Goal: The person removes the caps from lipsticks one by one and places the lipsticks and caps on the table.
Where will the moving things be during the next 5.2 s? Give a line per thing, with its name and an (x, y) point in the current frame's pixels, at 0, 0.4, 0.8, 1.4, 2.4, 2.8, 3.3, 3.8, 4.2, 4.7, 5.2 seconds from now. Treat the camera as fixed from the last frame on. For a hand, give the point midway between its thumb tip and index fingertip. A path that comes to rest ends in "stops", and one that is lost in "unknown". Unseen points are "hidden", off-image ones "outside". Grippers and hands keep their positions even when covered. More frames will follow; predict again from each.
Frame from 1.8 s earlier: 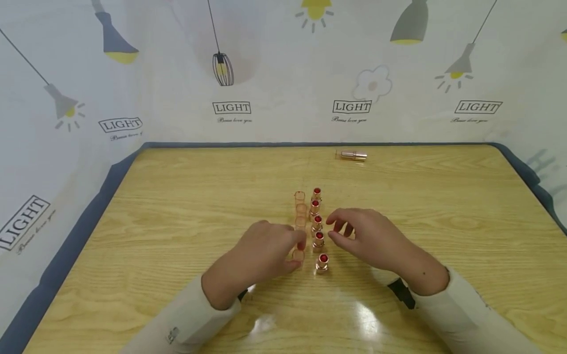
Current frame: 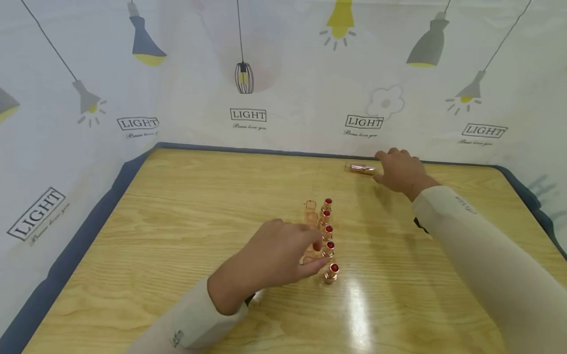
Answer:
red lipstick in rose-gold tube: (364, 169) (365, 169) (363, 169) (359, 169) (350, 189) (332, 208) (330, 226) (332, 225) (332, 226) (335, 227) (337, 229)
clear pink lipstick cap: (352, 167) (352, 167) (352, 167) (349, 165) (337, 184) (318, 204) (312, 223) (314, 222) stops
left hand: (320, 254) (320, 253) (317, 252) (317, 252) (324, 223) (321, 207) (319, 216) (322, 221) (322, 222) (323, 221) (327, 226)
right hand: (372, 168) (367, 171) (364, 173) (363, 174) (352, 193) (339, 215) (335, 229) (334, 226) (329, 225) (330, 229) (324, 234)

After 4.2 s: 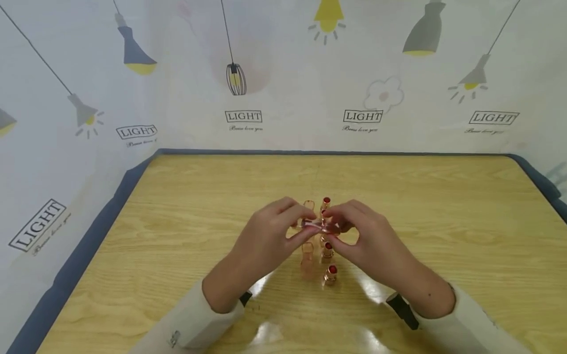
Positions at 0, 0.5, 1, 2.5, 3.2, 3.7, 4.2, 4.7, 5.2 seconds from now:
right hand: (324, 226) (325, 230) (319, 235) stops

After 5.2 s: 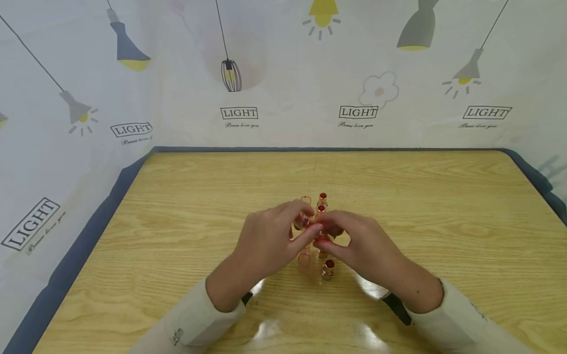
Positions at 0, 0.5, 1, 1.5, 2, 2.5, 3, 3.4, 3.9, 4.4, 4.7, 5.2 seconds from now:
red lipstick in rose-gold tube: (324, 230) (322, 228) (323, 228) (323, 226) (323, 226) (325, 228) (326, 227) (328, 222) (343, 235) (340, 279) (337, 290) (333, 294)
clear pink lipstick cap: (304, 221) (302, 223) (301, 223) (299, 221) (297, 220) (296, 221) (295, 225) (304, 228) (309, 256) (307, 273) (307, 280) (304, 286)
left hand: (315, 219) (316, 224) (314, 225) (313, 221) (308, 219) (307, 212) (306, 217) (312, 225) (315, 252) (310, 269) (308, 275) (303, 282)
right hand: (312, 232) (314, 230) (315, 232) (318, 230) (320, 229) (323, 230) (323, 231) (326, 226) (338, 241) (330, 279) (329, 288) (327, 294)

